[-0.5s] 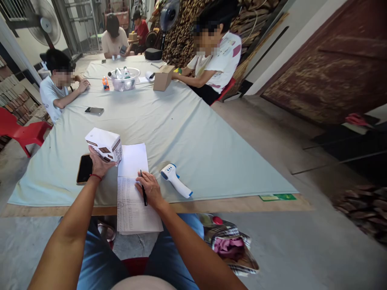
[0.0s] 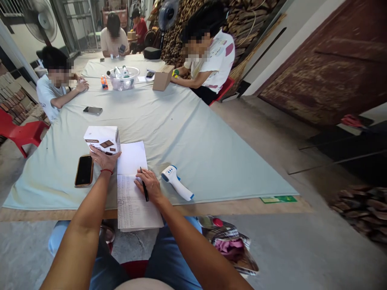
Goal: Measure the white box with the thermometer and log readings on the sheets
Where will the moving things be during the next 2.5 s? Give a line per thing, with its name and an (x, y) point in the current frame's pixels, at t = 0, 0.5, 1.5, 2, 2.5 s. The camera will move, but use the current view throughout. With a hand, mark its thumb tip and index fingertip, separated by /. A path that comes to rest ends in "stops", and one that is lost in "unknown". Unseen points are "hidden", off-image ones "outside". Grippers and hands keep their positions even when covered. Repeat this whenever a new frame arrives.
white box with brown print: (102, 140) (111, 148) (123, 154) (126, 153) (129, 153)
black pen: (144, 186) (144, 186) (145, 185) (154, 187) (151, 186)
left hand: (119, 153)/(89, 147) (130, 162)/(97, 156) (120, 172)/(112, 157) (122, 175)/(110, 155) (121, 175)/(112, 156)
right hand: (135, 180)/(134, 178) (136, 180)/(134, 177) (138, 180)/(135, 177) (146, 180)/(145, 175) (146, 180)/(146, 176)

